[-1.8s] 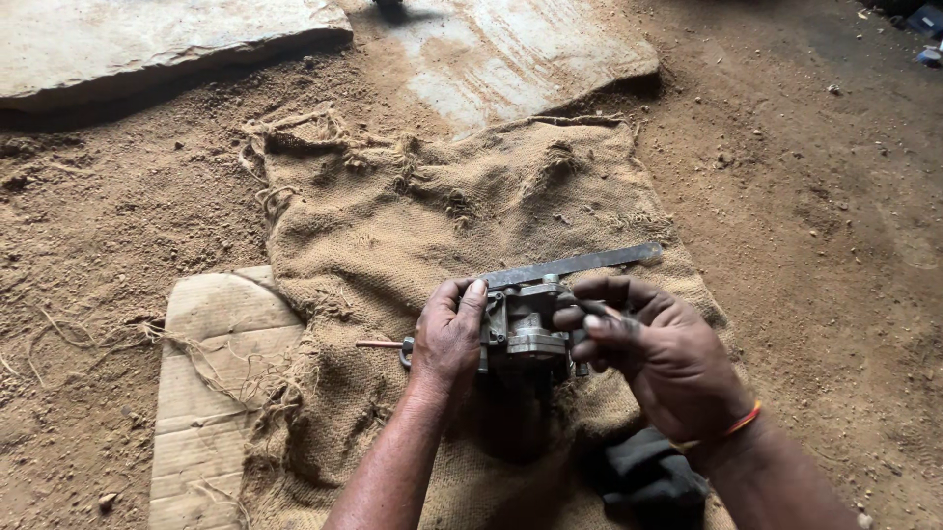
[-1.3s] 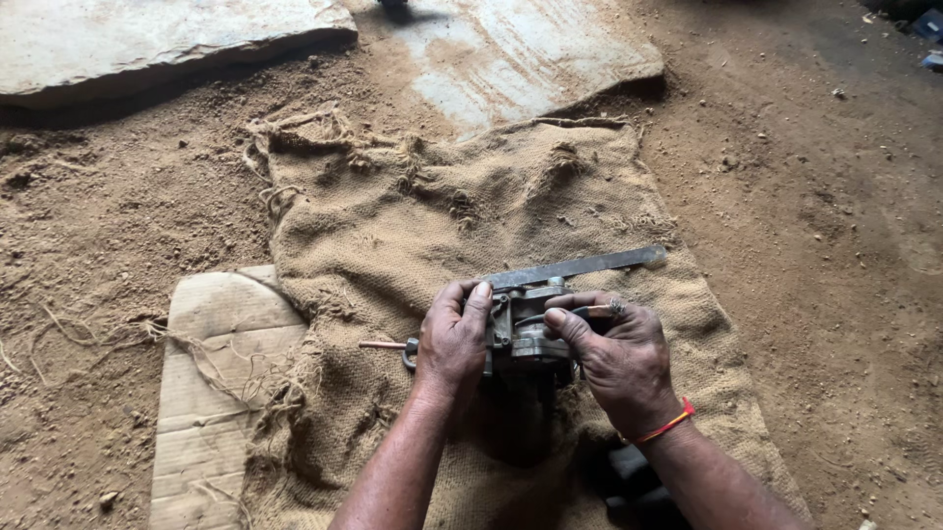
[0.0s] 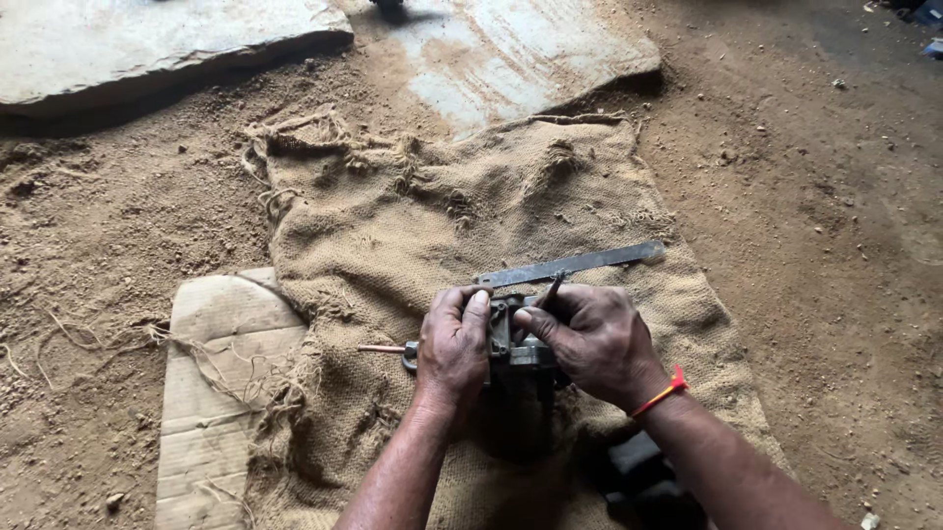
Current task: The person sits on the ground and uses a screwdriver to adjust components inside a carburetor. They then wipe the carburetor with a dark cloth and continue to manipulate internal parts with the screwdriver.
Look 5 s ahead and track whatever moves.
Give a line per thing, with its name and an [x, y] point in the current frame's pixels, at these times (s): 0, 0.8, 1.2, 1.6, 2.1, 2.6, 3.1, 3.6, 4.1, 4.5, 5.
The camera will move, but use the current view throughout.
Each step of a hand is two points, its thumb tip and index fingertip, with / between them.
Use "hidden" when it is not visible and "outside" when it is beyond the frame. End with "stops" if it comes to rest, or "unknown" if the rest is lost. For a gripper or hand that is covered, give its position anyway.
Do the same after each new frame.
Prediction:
thin black-handled screwdriver: [547, 297] [553, 300] [546, 311] [600, 288] [603, 286] [569, 300] [559, 298] [539, 315] [555, 302] [589, 291] [588, 291]
left hand: [480, 292]/[485, 295] [479, 293]/[483, 294] [479, 292]/[480, 292] [480, 286]/[486, 287] [477, 288]/[479, 290] [477, 289]/[480, 287] [476, 287]/[482, 291] [477, 287]/[485, 289] [476, 289]/[482, 293] [477, 289]/[481, 290] [437, 298]/[458, 294]
right hand: [518, 322]/[529, 332] [528, 310]/[523, 306] [525, 316]/[530, 319] [569, 289]/[564, 292] [566, 289]/[559, 298] [542, 307]/[530, 310] [529, 312]/[523, 325] [517, 323]/[517, 326] [529, 310]/[520, 315] [557, 293]/[548, 302] [567, 296]/[561, 302]

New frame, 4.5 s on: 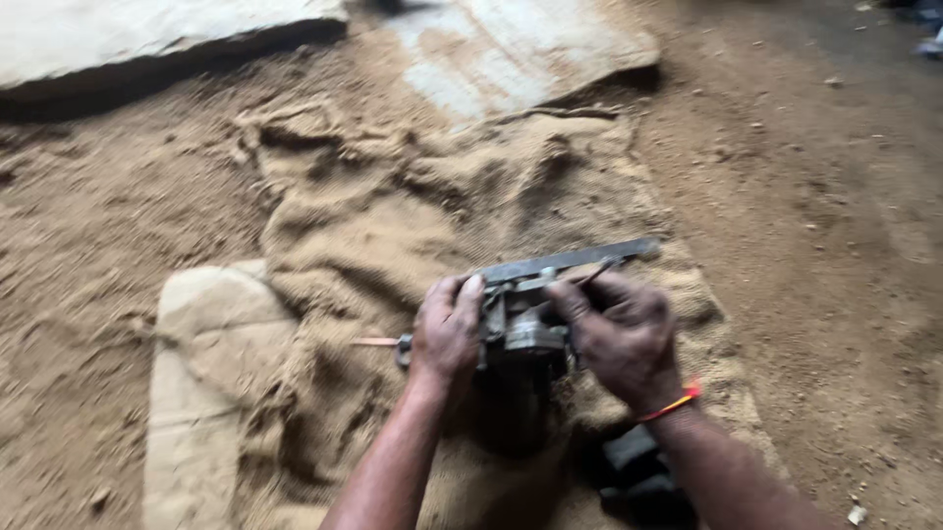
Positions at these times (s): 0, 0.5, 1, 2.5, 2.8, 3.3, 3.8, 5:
grey metal carburetor: [511, 325] [507, 325] [520, 332] [528, 338] [528, 338] [528, 331] [531, 365] [528, 328]
thin black-handled screwdriver: [585, 281] [584, 282] [604, 300] outside outside [942, 335] [879, 326] [762, 339]
left hand: [472, 279]/[477, 281] [432, 288]/[454, 284] [510, 360]/[452, 296] [508, 356]/[453, 296] [509, 356]/[461, 297] [507, 347]/[448, 292] [511, 421]/[442, 325] [518, 352]/[458, 287]
right hand: [553, 284]/[544, 292] [563, 287]/[557, 293] [586, 307]/[584, 313] outside outside outside/[905, 326] [875, 314]/[851, 325] [752, 328]/[736, 338]

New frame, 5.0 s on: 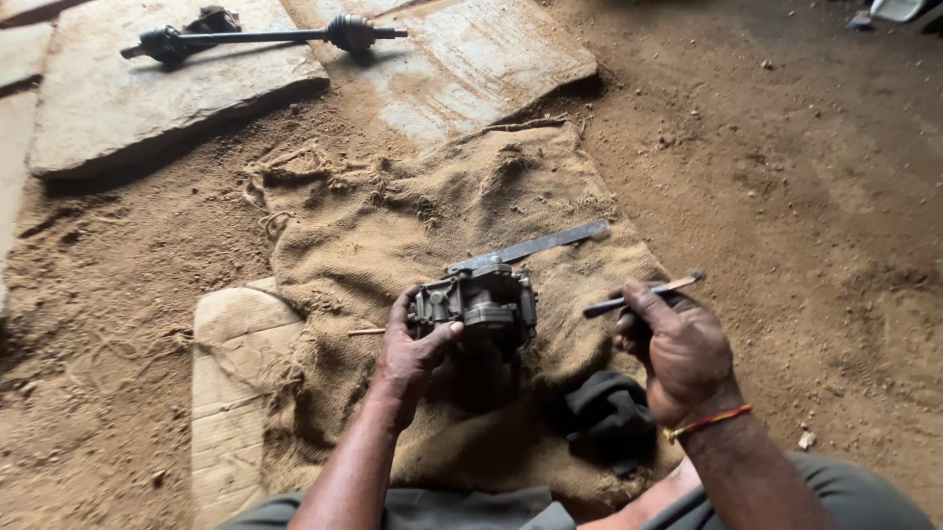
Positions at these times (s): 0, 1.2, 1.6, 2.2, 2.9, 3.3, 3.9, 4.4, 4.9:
grey metal carburetor: [474, 312] [452, 308] [452, 312] [451, 308] [453, 304] [454, 306] [452, 301] [458, 298] [464, 308]
thin black-handled screwdriver: [644, 296] [530, 277] [528, 284] [519, 276] [527, 286] [519, 301] [514, 302] [537, 275] [534, 279]
left hand: [461, 329]/[419, 286] [429, 300]/[404, 289] [431, 309]/[405, 294] [429, 308]/[401, 295] [434, 302]/[406, 291] [435, 300]/[405, 294] [433, 298]/[399, 301] [441, 303]/[412, 319] [444, 314]/[413, 318]
right hand: [635, 288]/[625, 298] [511, 285]/[507, 288] [509, 292]/[513, 304] [495, 285]/[496, 294] [501, 295]/[499, 296] [504, 298]/[505, 299] [497, 296]/[499, 296] [521, 277]/[519, 279] [508, 268]/[507, 274]

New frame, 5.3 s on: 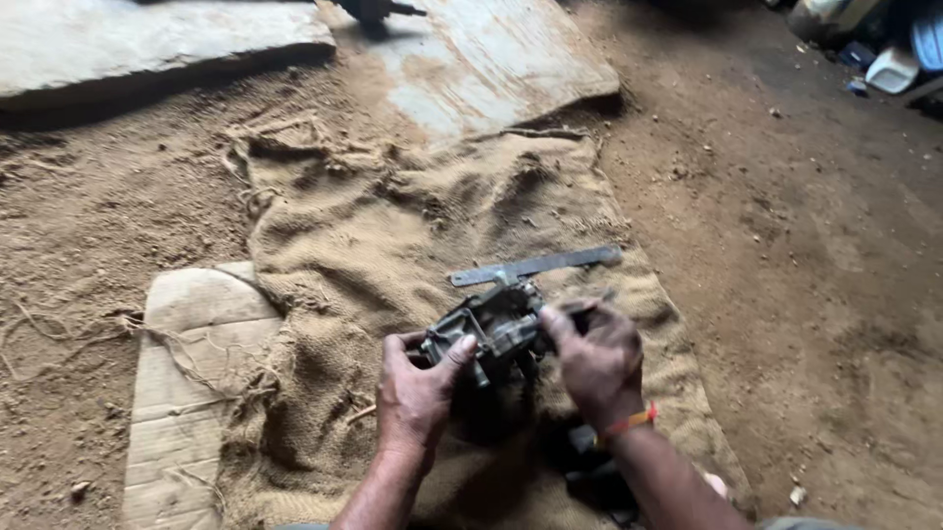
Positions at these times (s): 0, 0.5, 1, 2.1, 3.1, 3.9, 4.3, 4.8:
thin black-handled screwdriver: [576, 309] [561, 319] [551, 312] [556, 310] [593, 309] [574, 310] [571, 312] [550, 319]
left hand: [471, 342]/[428, 344] [478, 336]/[426, 338] [480, 335]/[431, 339] [476, 338]/[429, 339] [480, 343]/[428, 340] [487, 356]/[429, 348] stops
right hand: [556, 308]/[554, 318] [536, 317]/[533, 324] [522, 326]/[519, 321] [526, 324]/[521, 324] [570, 305]/[561, 314] [547, 313]/[542, 318] [544, 312]/[537, 317] [521, 324]/[521, 320]

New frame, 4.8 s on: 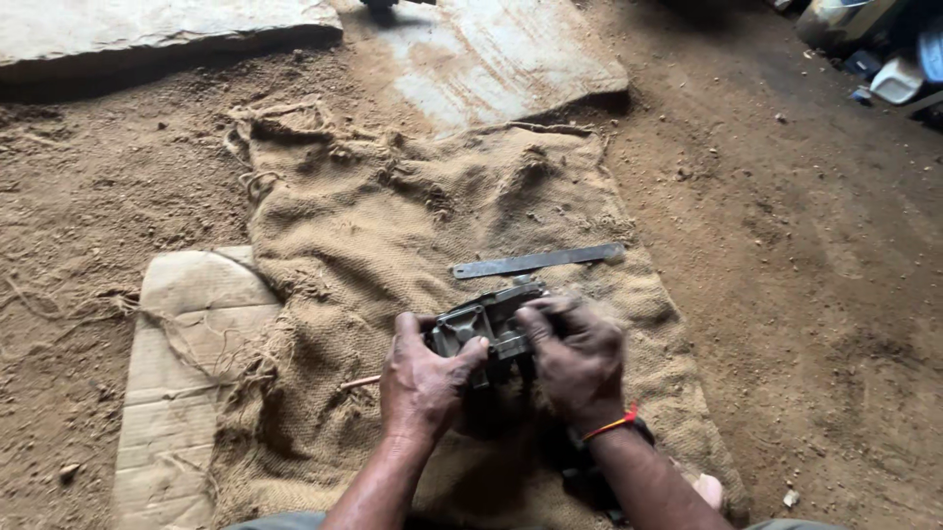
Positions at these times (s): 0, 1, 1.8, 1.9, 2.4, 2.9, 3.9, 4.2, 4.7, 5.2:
thin black-handled screwdriver: [556, 306] [541, 300] [578, 295] [592, 295] [614, 285] [606, 294] [590, 275] [586, 281] [589, 278] [593, 292]
right hand: [525, 310]/[525, 306] [521, 311]/[515, 315] [555, 303]/[550, 312] [568, 298]/[561, 305] [598, 286]/[591, 288] [586, 296]/[580, 302] [580, 275]/[579, 290] [575, 275]/[578, 304] [566, 279]/[566, 289] [572, 286]/[569, 294]

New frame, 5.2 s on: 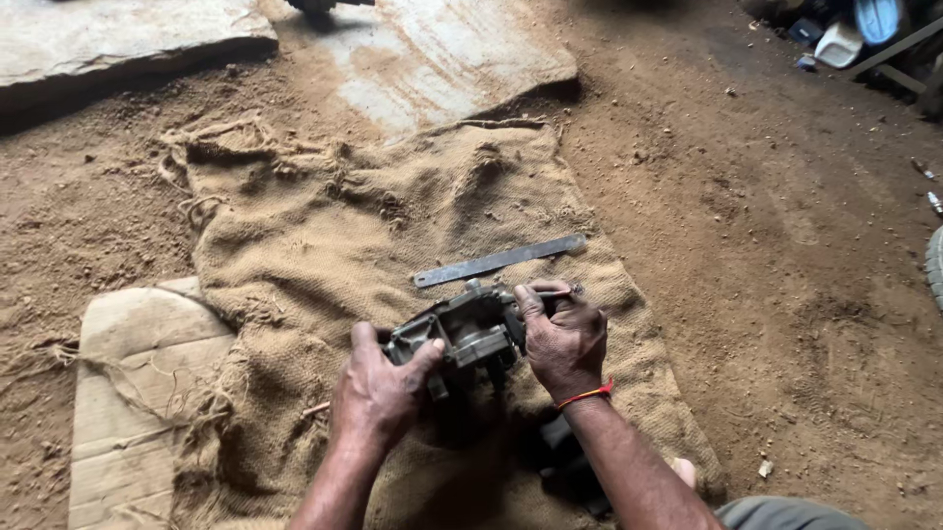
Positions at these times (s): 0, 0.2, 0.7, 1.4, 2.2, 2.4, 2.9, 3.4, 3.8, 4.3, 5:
thin black-handled screwdriver: [544, 294] [536, 302] [536, 311] [539, 306] [547, 298] [558, 296] [532, 300] [521, 300] [531, 292] [538, 279] [507, 281]
right hand: [522, 291]/[520, 298] [519, 294]/[513, 304] [525, 300]/[523, 317] [521, 295]/[519, 302] [523, 297]/[525, 329] [530, 287]/[532, 324] [509, 293]/[502, 306] [502, 293]/[501, 299] [508, 288]/[501, 291] [511, 274]/[503, 289] [492, 276]/[488, 299]

